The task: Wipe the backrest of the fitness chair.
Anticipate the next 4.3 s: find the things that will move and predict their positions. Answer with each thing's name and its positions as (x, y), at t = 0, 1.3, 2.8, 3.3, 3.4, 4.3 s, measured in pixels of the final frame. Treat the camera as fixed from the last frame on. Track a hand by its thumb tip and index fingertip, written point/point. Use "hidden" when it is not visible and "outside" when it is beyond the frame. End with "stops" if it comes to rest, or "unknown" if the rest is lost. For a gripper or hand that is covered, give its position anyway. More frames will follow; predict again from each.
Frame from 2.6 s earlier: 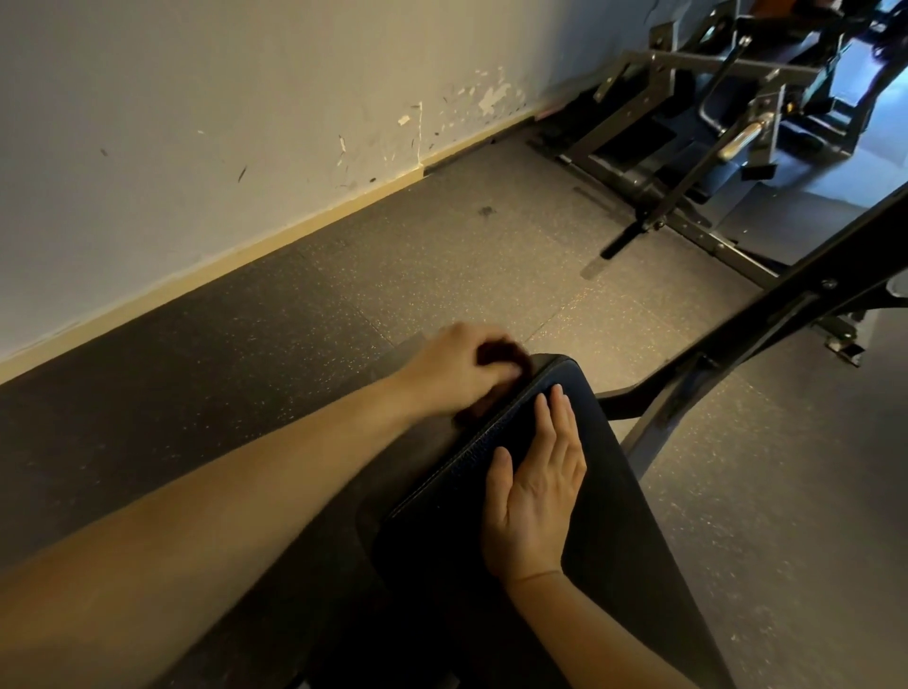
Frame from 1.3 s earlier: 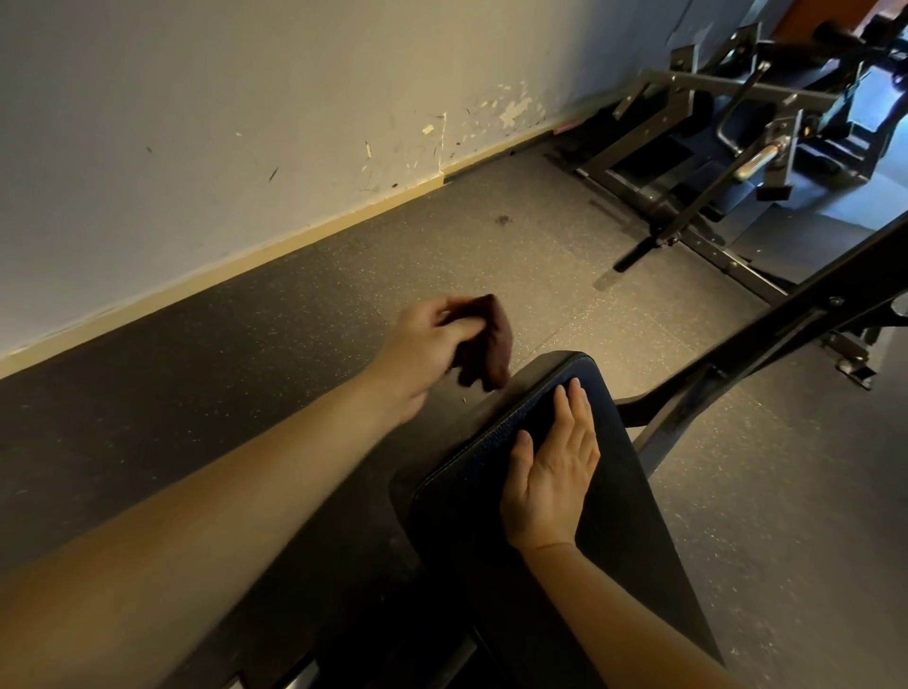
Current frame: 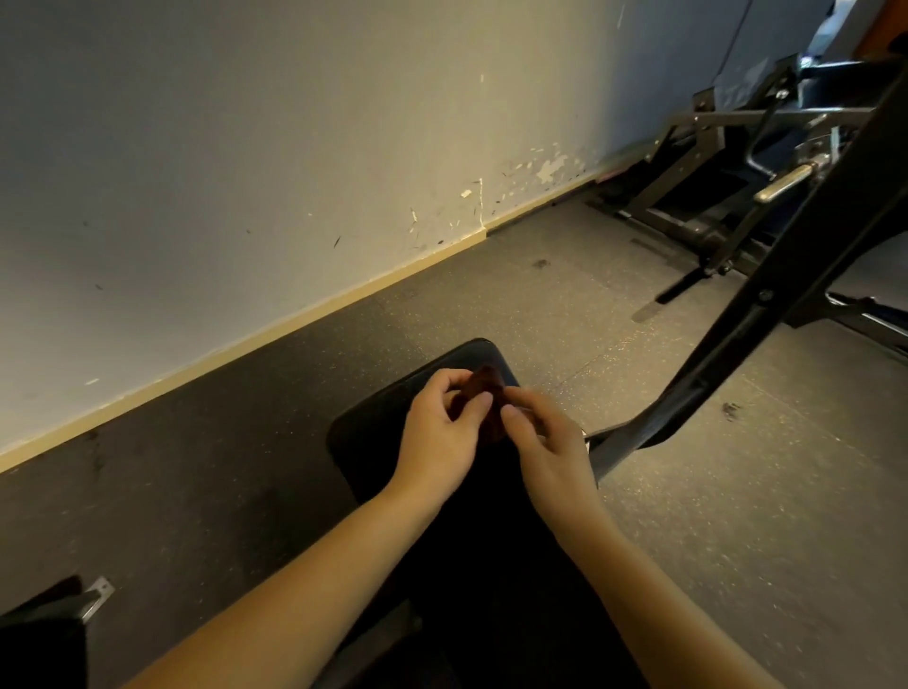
dark red cloth: (484, 398) (560, 433) (518, 365) (515, 363) (535, 393) (527, 375)
left hand: (486, 394)/(485, 375) (509, 367)/(473, 329) (505, 370)/(470, 329) (502, 367)/(469, 329) (499, 368)/(468, 333) (507, 392)/(472, 361)
right hand: (507, 410)/(496, 388) (542, 414)/(537, 414) (503, 350)/(497, 345) (498, 347)/(493, 343) (515, 380)/(513, 373) (513, 373)/(514, 365)

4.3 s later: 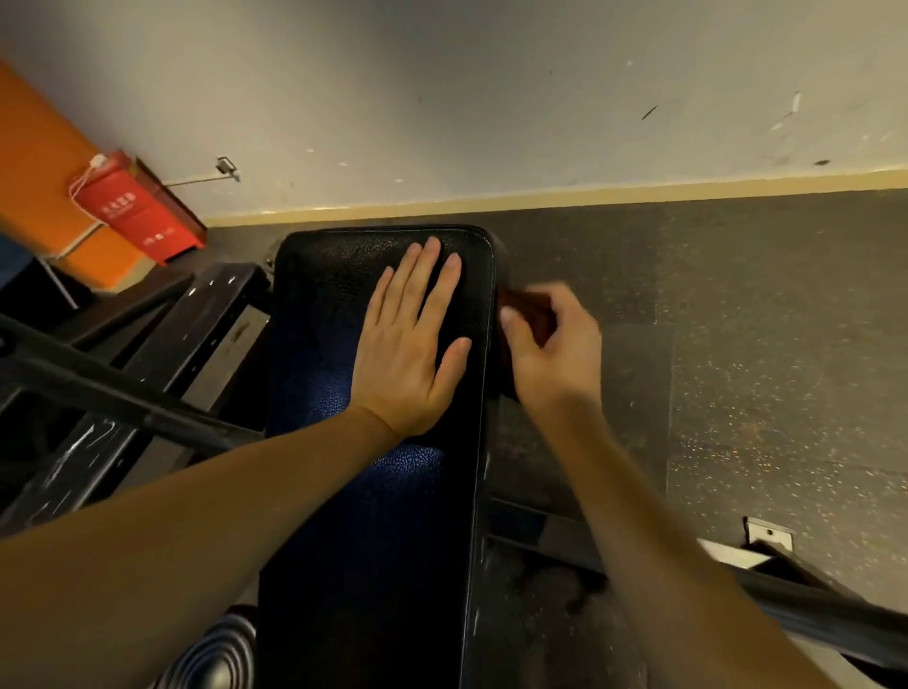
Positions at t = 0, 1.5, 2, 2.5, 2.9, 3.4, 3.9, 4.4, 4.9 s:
dark red cloth: (522, 330) (497, 602) (492, 651) (492, 630) (496, 620) (495, 559) (503, 462) (504, 440) (497, 549)
left hand: (462, 328)/(445, 255) (427, 502)/(392, 441) stops
right hand: (502, 312)/(505, 300) (479, 570)/(472, 568) (475, 608)/(470, 600) (479, 571)/(478, 562) (485, 568)/(478, 559) (487, 502)/(484, 498) (490, 409)/(488, 408) (497, 391)/(494, 387) (488, 513)/(486, 505)

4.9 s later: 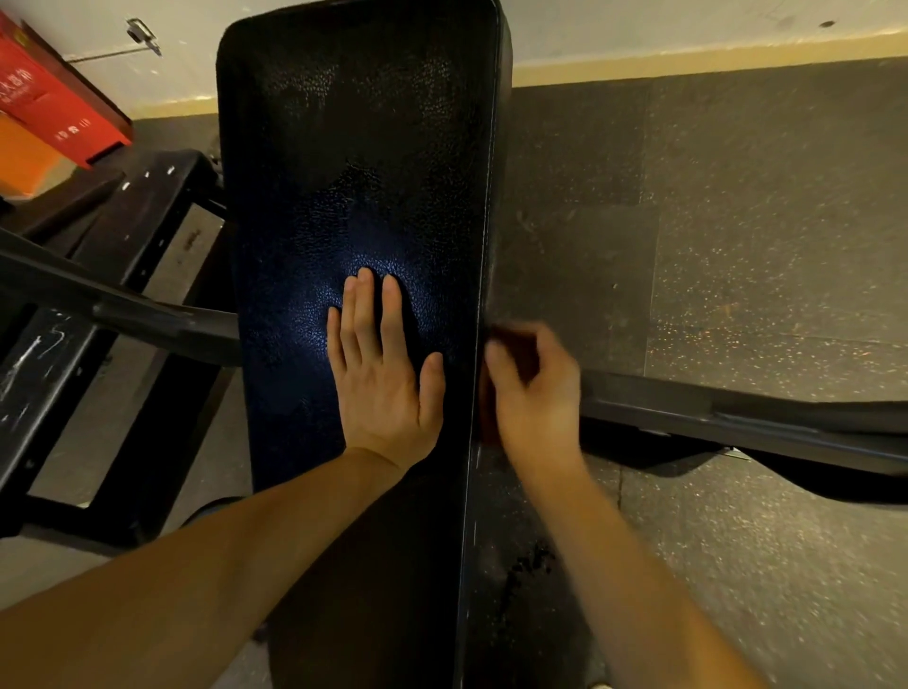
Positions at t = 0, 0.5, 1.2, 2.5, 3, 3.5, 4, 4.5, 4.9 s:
dark red cloth: (502, 381) (493, 530) (493, 522) (512, 335) (504, 348) (498, 333) (510, 381) (505, 522) (487, 601)
left hand: (431, 344)/(385, 280) (432, 343)/(386, 281) (433, 345)/(385, 281) (431, 344)/(384, 279) (431, 344)/(384, 280) (432, 343)/(385, 279) (431, 345)/(386, 280) (445, 519)/(424, 458) (450, 521)/(423, 456)
right hand: (492, 347)/(490, 339) (474, 505)/(464, 499) (472, 492)/(464, 483) (503, 289)/(506, 281) (496, 307)/(499, 298) (499, 308)/(500, 293) (500, 364)/(521, 337) (500, 506)/(499, 488) (478, 566)/(473, 556)

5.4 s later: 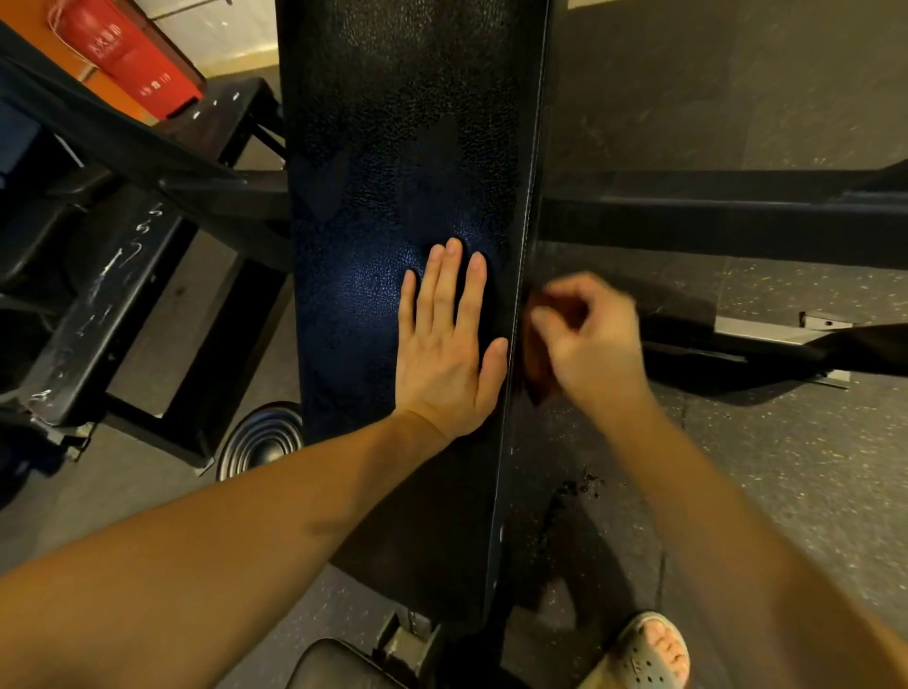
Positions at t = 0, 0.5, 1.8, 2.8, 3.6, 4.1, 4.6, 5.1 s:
dark red cloth: (541, 344) (539, 330) (550, 277) (519, 525) (507, 604) (512, 534) (505, 632) (513, 536)
left hand: (500, 329)/(470, 258) (500, 329)/(469, 256) (504, 330)/(471, 257) (502, 330)/(468, 258) (486, 448)/(462, 387) stops
right hand: (534, 310)/(532, 293) (534, 298)/(536, 281) (542, 254)/(539, 239) (513, 480)/(502, 466) (501, 564)/(493, 547) (513, 515)/(505, 498) (498, 582)/(489, 570) (515, 504)/(513, 486)

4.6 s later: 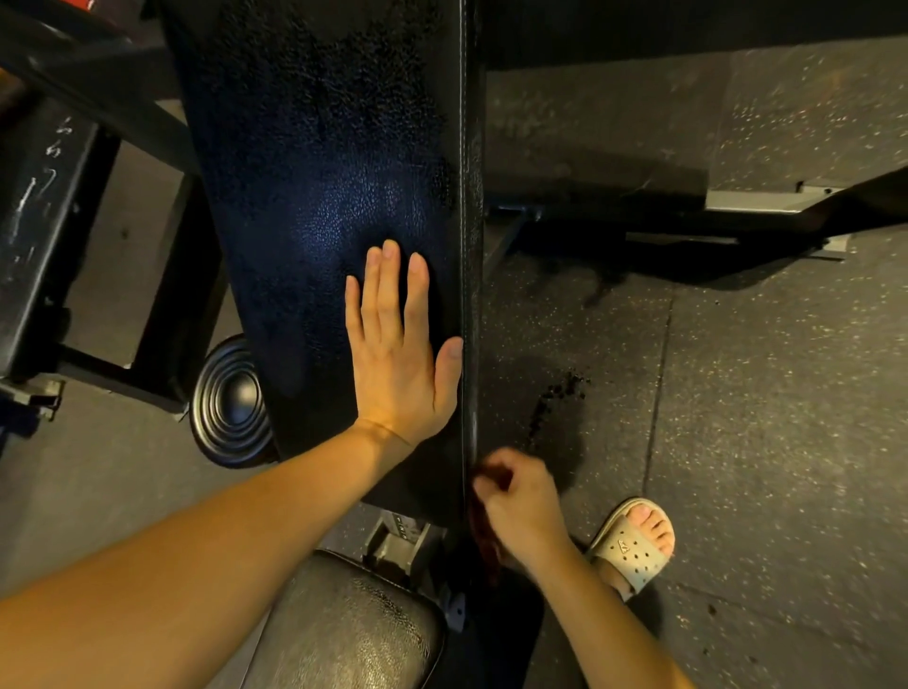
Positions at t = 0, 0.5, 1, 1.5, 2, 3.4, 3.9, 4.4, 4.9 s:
dark red cloth: (487, 519) (486, 418) (481, 490) (482, 468) (492, 349) outside outside outside outside
left hand: (452, 324)/(408, 253) (454, 325)/(408, 253) (454, 326)/(409, 254) (453, 327)/(412, 254) (407, 121)/(369, 23) (430, 132)/(386, 46) stops
right hand: (477, 473)/(467, 462) (488, 386)/(483, 366) (474, 443)/(467, 424) (475, 429)/(467, 417) (482, 299)/(474, 285) outside outside outside outside

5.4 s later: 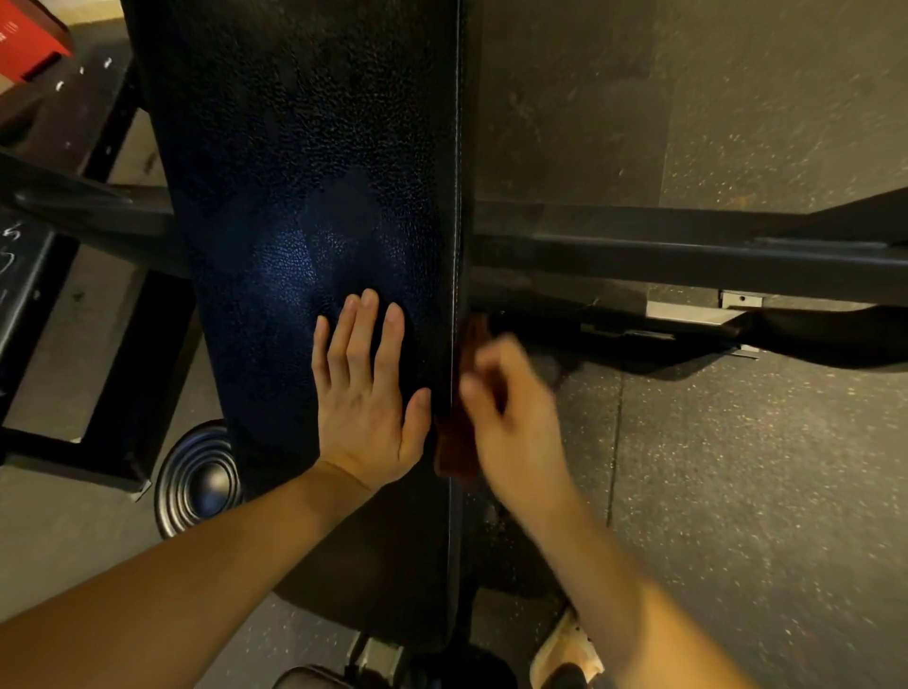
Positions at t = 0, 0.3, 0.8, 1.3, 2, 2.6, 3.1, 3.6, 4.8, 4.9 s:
dark red cloth: (463, 401) (472, 340) (459, 438) (457, 558) (450, 561) (437, 592) (443, 649) (485, 646) (463, 604) (464, 600)
left hand: (426, 374)/(390, 300) (425, 373)/(389, 300) (423, 374)/(386, 300) (421, 533)/(385, 451) (429, 546)/(391, 452) (422, 612)/(394, 538) (431, 605)/(396, 532) stops
right hand: (466, 384)/(461, 377) (478, 305)/(486, 275) (477, 395)/(466, 390) (466, 518)/(452, 507) (467, 522)/(459, 497) (461, 564)/(454, 543) (465, 610)/(456, 589) (504, 613)/(510, 588) (472, 574)/(476, 550) (470, 570)/(476, 547)

